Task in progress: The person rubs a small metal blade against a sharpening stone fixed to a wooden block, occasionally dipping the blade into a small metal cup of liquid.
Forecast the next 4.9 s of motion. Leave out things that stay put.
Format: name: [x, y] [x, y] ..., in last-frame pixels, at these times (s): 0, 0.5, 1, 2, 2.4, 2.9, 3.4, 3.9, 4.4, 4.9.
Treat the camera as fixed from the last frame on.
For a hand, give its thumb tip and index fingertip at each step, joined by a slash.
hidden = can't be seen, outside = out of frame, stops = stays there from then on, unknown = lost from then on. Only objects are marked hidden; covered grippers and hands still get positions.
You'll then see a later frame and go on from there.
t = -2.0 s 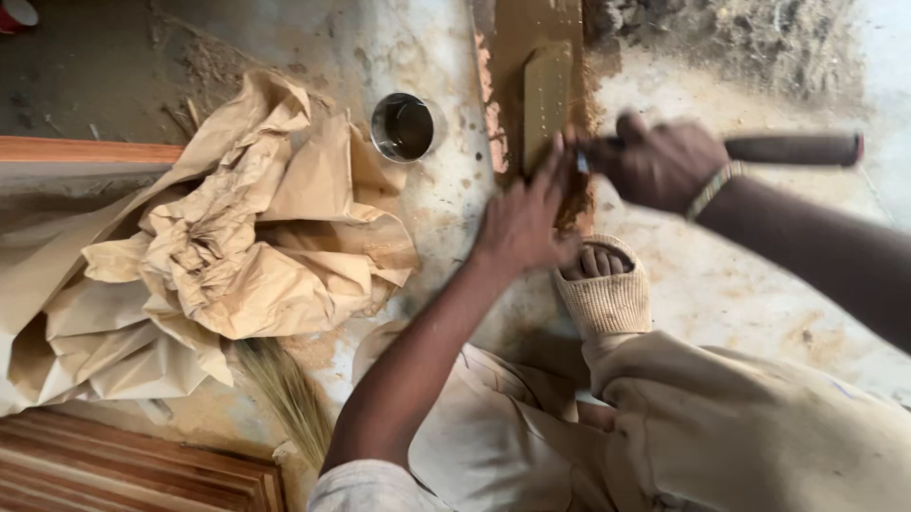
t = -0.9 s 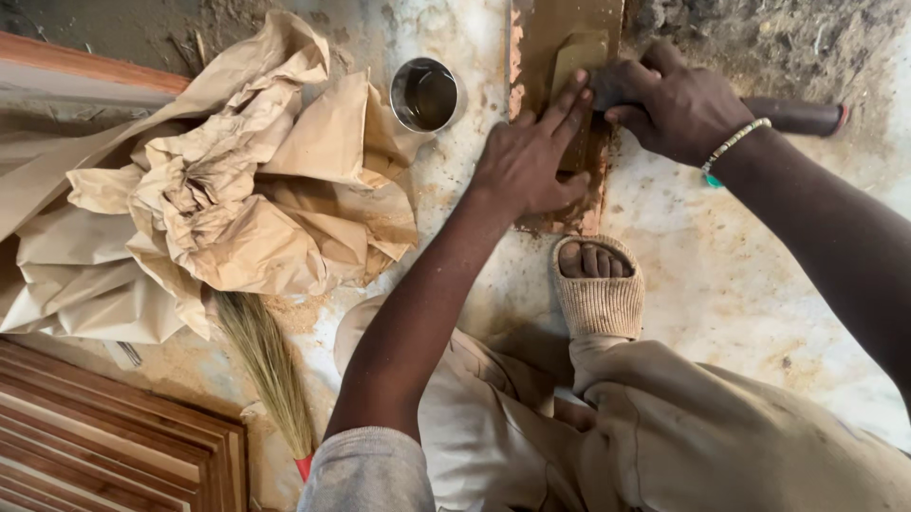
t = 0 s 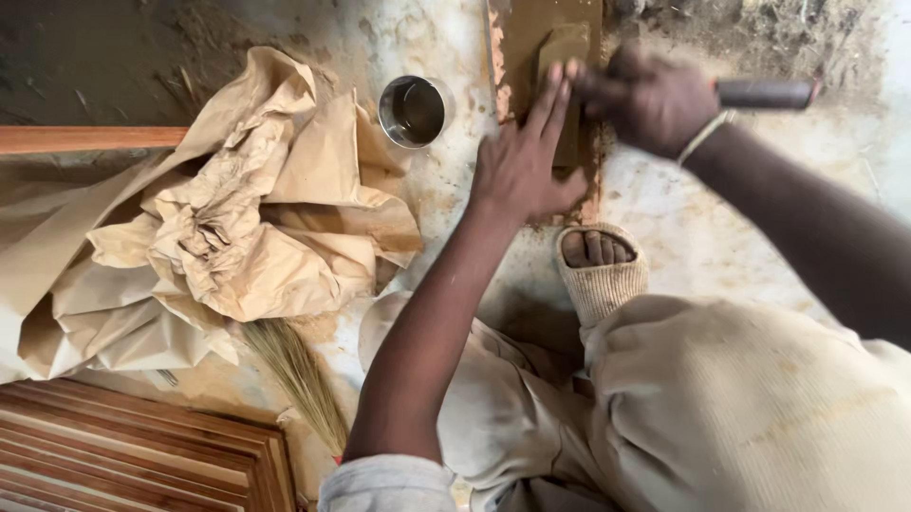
wide metal chisel with dark handle: [690, 90] [675, 133] [695, 171] [682, 113] [684, 166] [690, 143] [676, 124] [679, 114] [707, 97] [702, 90]
left hand: [573, 187]/[558, 86] [562, 217]/[538, 128] [607, 246]/[575, 148] [569, 202]/[547, 113] [576, 253]/[554, 161] [575, 238]/[556, 141] [568, 216]/[538, 121] [564, 206]/[540, 111] [590, 185]/[569, 85] [575, 192]/[552, 95]
right hand: [595, 110]/[570, 82] [585, 141]/[553, 112] [610, 177]/[578, 168] [603, 135]/[563, 105] [619, 194]/[563, 169] [612, 156]/[570, 136] [593, 136]/[555, 123] [596, 129]/[561, 108] [620, 100]/[576, 82] [609, 109]/[574, 79]

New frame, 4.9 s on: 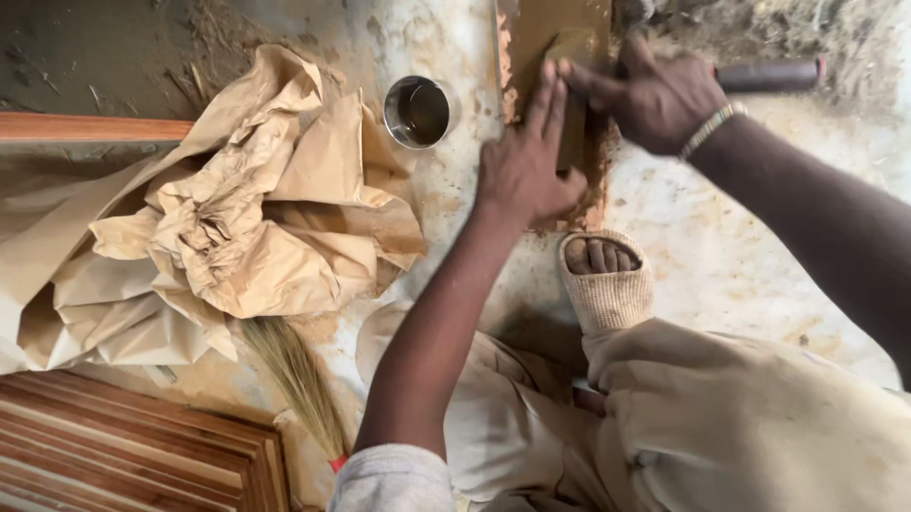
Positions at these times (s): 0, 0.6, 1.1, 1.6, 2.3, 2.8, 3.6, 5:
wide metal chisel with dark handle: [690, 80] [685, 51] [700, 59] [709, 42] [699, 123] [696, 94] [700, 136] [706, 104]
left hand: [567, 180]/[546, 84] [572, 162]/[545, 48] [578, 171]/[561, 56] [584, 148]/[566, 29] [590, 223]/[567, 121] [583, 193]/[556, 101] [580, 230]/[562, 134] [609, 188]/[578, 105]
right hand: [601, 99]/[568, 68] [594, 76]/[559, 44] [604, 93]/[575, 62] [604, 73]/[583, 41] [607, 148]/[575, 125] [604, 121]/[575, 94] [604, 153]/[571, 134] [599, 109]/[602, 72]

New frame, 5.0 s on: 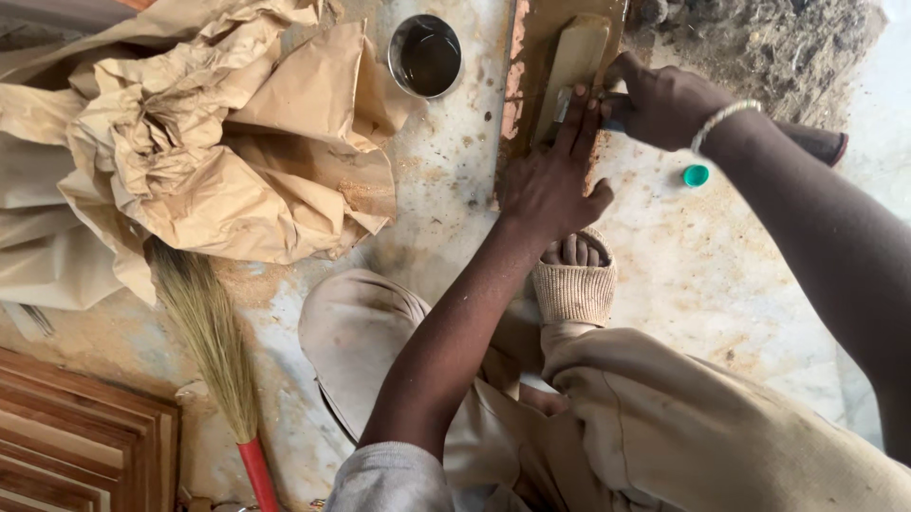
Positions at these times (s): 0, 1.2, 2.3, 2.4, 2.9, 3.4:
wide metal chisel with dark handle: [700, 124] [721, 89] [704, 176] [720, 153] [757, 85] [749, 74]
left hand: [600, 189]/[586, 102] [639, 158]/[602, 50] [625, 244]/[613, 106] [614, 211]/[601, 106] [632, 149]/[612, 42] [609, 149]/[602, 40]
right hand: [602, 111]/[609, 77] [629, 92]/[622, 60] [616, 146]/[598, 120] [627, 134]/[603, 115] [648, 70]/[633, 51] [636, 80]/[636, 20]

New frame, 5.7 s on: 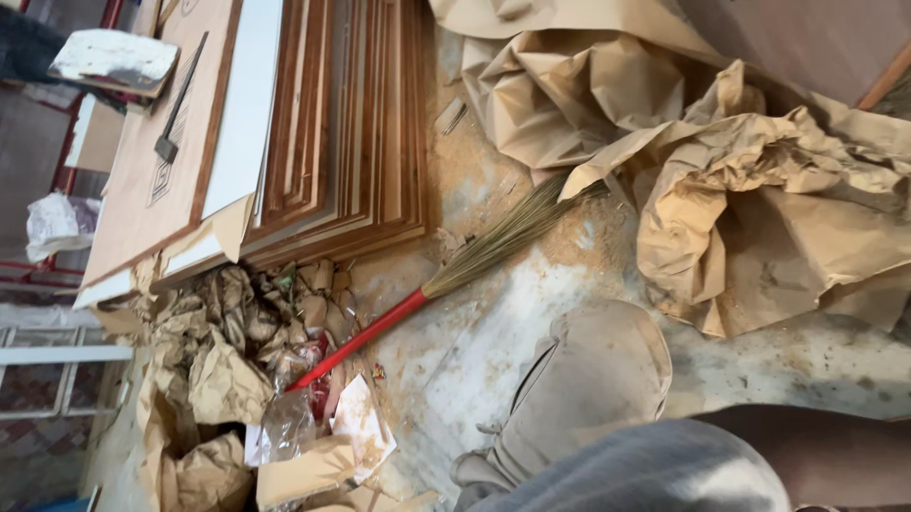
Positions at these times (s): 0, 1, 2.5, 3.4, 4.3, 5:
right hand: [798, 436]/[795, 393] outside outside outside outside outside

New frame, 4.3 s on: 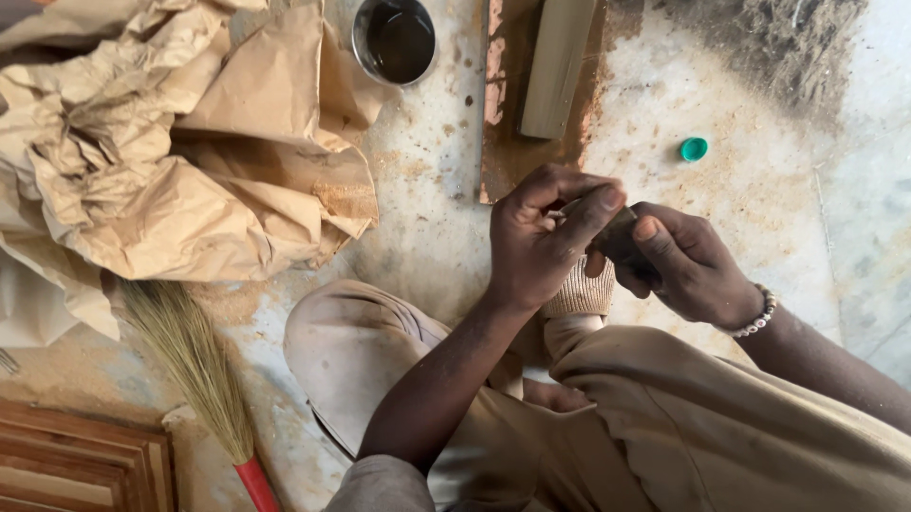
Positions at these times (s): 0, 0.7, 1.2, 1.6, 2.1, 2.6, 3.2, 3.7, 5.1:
wide metal chisel with dark handle: [638, 253] [638, 254] [632, 256] [630, 260] [632, 255] [635, 256] [625, 260] [620, 259] [616, 278]
left hand: [612, 204]/[614, 192] [583, 227]/[588, 204] [585, 237]/[592, 199] [583, 234]/[592, 194] [583, 232]/[576, 201] [586, 235]/[583, 198] [595, 251]/[593, 200] [593, 254]/[600, 195] [551, 237]/[558, 220]
right hand: [650, 225]/[611, 252] [662, 220]/[615, 254] [652, 227]/[608, 262] [646, 232]/[610, 261] [653, 230]/[615, 254] [655, 226]/[608, 260] [645, 230]/[603, 263] [637, 228]/[598, 260] [620, 237]/[577, 266]

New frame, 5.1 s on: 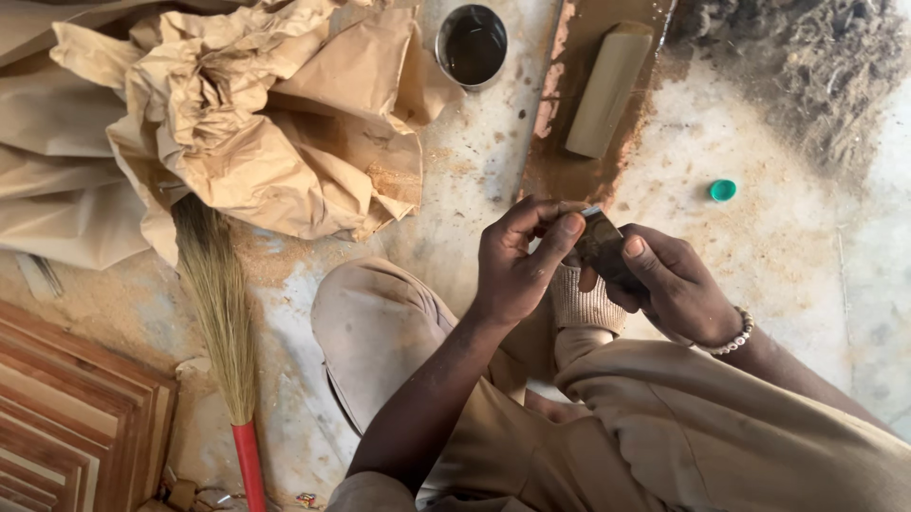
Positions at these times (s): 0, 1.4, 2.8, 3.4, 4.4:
wide metal chisel with dark handle: [628, 272] [722, 172] [703, 195] [733, 149] [737, 162]
left hand: [575, 222]/[583, 212] [590, 180]/[586, 120] [577, 225]/[613, 114] [580, 212]/[615, 95] [605, 217]/[626, 103]
right hand: [636, 236]/[594, 263] [626, 163]/[619, 124] [630, 158]/[610, 129] [647, 112]/[617, 90] [657, 123]/[632, 102]

